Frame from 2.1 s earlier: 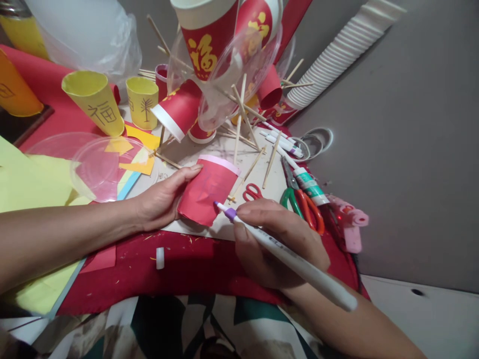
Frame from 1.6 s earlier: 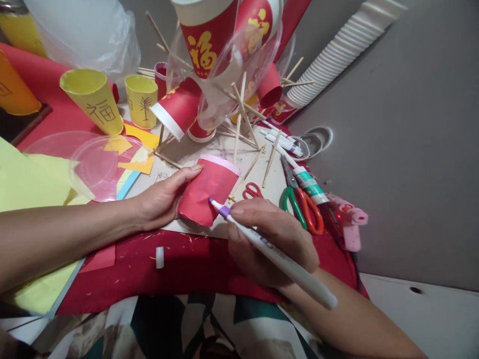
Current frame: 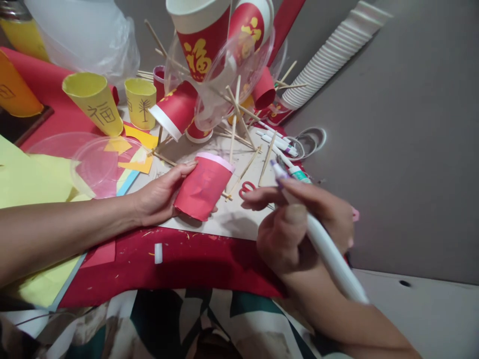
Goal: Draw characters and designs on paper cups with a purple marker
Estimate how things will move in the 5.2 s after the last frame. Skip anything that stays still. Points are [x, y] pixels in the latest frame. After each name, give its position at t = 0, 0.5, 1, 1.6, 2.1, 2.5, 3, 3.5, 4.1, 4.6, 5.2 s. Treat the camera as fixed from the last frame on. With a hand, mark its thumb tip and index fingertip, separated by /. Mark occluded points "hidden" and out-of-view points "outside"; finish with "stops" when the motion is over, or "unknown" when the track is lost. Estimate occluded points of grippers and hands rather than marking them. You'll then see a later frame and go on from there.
red paper-wrapped cup with pink rim: [203, 188] [202, 195] [223, 181] [222, 181] [222, 186] [230, 181] [228, 171] [228, 179] [223, 184] [222, 194] [205, 177]
white marker with purple tip: [317, 233] [271, 190] [299, 197] [315, 182] [319, 194] [323, 184] [352, 177] [314, 181] [292, 192] [280, 201] [411, 215]
left hand: [203, 162]/[215, 177] [203, 165]/[218, 186] [199, 165]/[220, 189] [203, 171]/[211, 173] [215, 185]/[210, 178] [217, 212]/[212, 160] [209, 181]/[220, 173] [219, 205]/[217, 169] [224, 218]/[221, 169] [224, 233]/[223, 170] [192, 185]/[216, 182]
right hand: [285, 203]/[282, 176] [240, 180]/[232, 167] [268, 174]/[264, 164] [281, 164]/[269, 154] [255, 182]/[262, 173] [264, 173]/[271, 166] [292, 169]/[308, 148] [255, 175]/[266, 162] [245, 199]/[253, 173] [237, 202]/[238, 183] [399, 193]/[354, 138]

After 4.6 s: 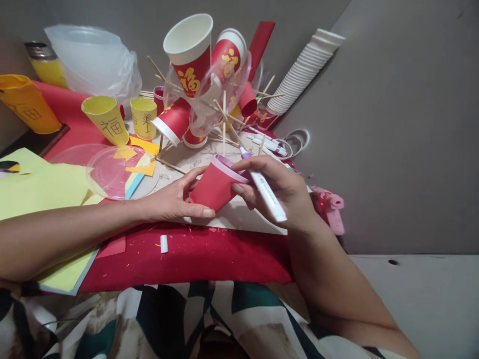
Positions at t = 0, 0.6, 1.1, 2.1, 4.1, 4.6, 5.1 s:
red paper-wrapped cup with pink rim: [217, 185] [202, 171] [201, 180] [205, 185] [212, 182] [213, 180] [215, 187]
white marker with purple tip: [263, 185] [343, 180] [321, 188] [277, 191] [239, 194] [242, 191] [245, 183]
left hand: [220, 216]/[218, 168] [191, 174]/[212, 177] [203, 195]/[207, 186] [219, 206]/[204, 162] unknown
right hand: [229, 190]/[228, 174] [333, 165]/[303, 131] [273, 178]/[288, 159] [250, 186]/[247, 164] [222, 190]/[212, 177] [226, 188]/[215, 173] [225, 183]/[220, 165]

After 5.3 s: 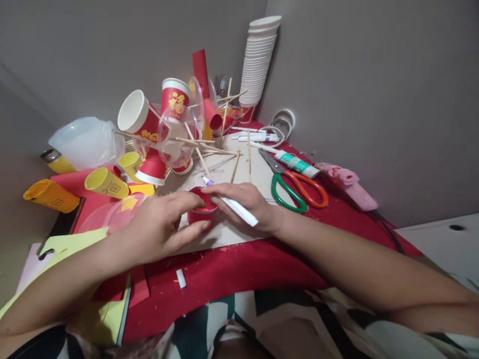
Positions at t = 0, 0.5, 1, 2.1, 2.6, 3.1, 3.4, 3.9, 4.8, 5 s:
red paper-wrapped cup with pink rim: [201, 209] [203, 221] [200, 227] [197, 224] [193, 230] [196, 234] [198, 235] [191, 231] [179, 226] [165, 231]
white marker with purple tip: [231, 201] [237, 202] [245, 202] hidden [249, 228] [232, 228] [229, 235] [234, 234] [257, 225] [275, 219]
left hand: [203, 224]/[205, 213] [202, 213]/[198, 222] [196, 211]/[187, 214] [194, 210]/[192, 222] [187, 214]/[201, 216] [189, 216]/[202, 218] [190, 218]/[201, 224] [182, 214]/[186, 223] [167, 222]/[168, 222] [139, 222]/[132, 227]
right hand: [212, 203]/[200, 195] [216, 201]/[201, 195] [224, 204]/[212, 181] unknown

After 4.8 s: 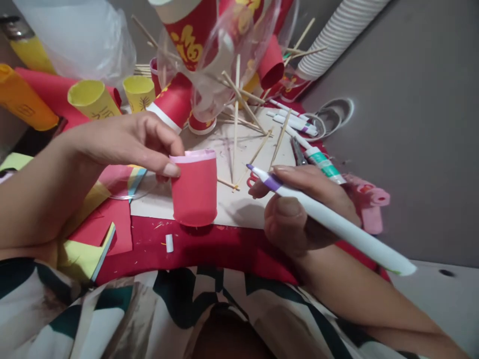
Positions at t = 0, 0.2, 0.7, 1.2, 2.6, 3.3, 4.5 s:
red paper-wrapped cup with pink rim: [195, 187] [181, 187] [213, 191] [195, 209] [186, 223] stops
white marker with purple tip: [328, 218] [366, 220] [387, 227] [311, 234] [250, 246] stops
left hand: [182, 178]/[179, 178] [152, 162]/[132, 167] [198, 181]/[179, 184] [199, 187]/[175, 200] [194, 199]/[176, 207] [190, 198]/[176, 210] [191, 200]/[185, 215]
right hand: [275, 204]/[263, 171] [285, 195]/[279, 163] [287, 192]/[284, 168] [235, 212]/[238, 202] [206, 223]/[202, 220] [202, 226]/[197, 221] [201, 225]/[200, 223]

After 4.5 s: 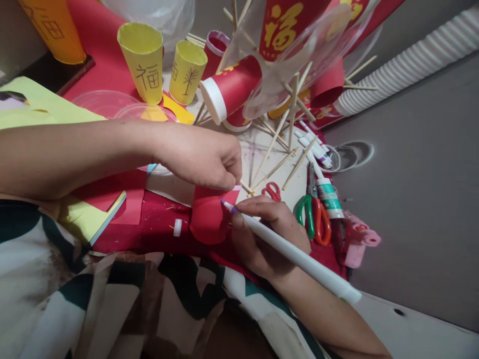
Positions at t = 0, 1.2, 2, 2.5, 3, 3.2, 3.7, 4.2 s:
white marker with purple tip: [289, 250] [275, 257] [291, 253] [285, 257] [275, 265] [261, 267] [309, 266] [294, 255]
left hand: [223, 189]/[215, 202] [220, 184]/[210, 191] [220, 184]/[210, 191] [221, 186]/[210, 192] [219, 187]/[210, 191] [219, 184]/[211, 190] [228, 182]/[217, 188] [225, 179]/[215, 185]
right hand: [229, 217]/[234, 215] [225, 220]/[225, 218] [232, 216]/[235, 215] [229, 220]/[232, 219] [223, 225]/[222, 223] [218, 230]/[215, 228] [243, 220]/[246, 218] [239, 218]/[241, 217]

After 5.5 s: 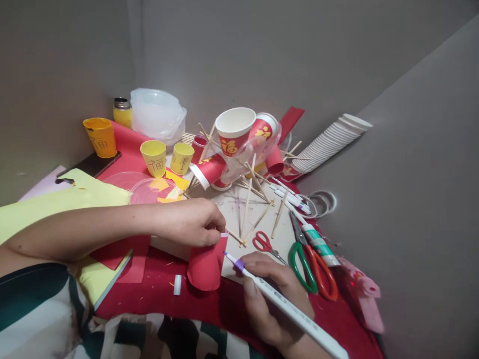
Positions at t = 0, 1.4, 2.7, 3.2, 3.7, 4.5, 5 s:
white marker with purple tip: [286, 306] [285, 299] [259, 299] [251, 303] [243, 307] [262, 298] [260, 303]
left hand: [213, 237]/[209, 243] [215, 237]/[211, 246] [219, 237]/[213, 249] [217, 234]/[211, 249] [221, 234]/[211, 248] [217, 233]/[219, 247] [217, 235]/[216, 249]
right hand: [246, 276]/[245, 271] [243, 273]/[243, 273] [229, 270]/[228, 276] [220, 276]/[223, 280] [218, 282]/[218, 283] [230, 273]/[229, 275] [228, 279]/[228, 281]

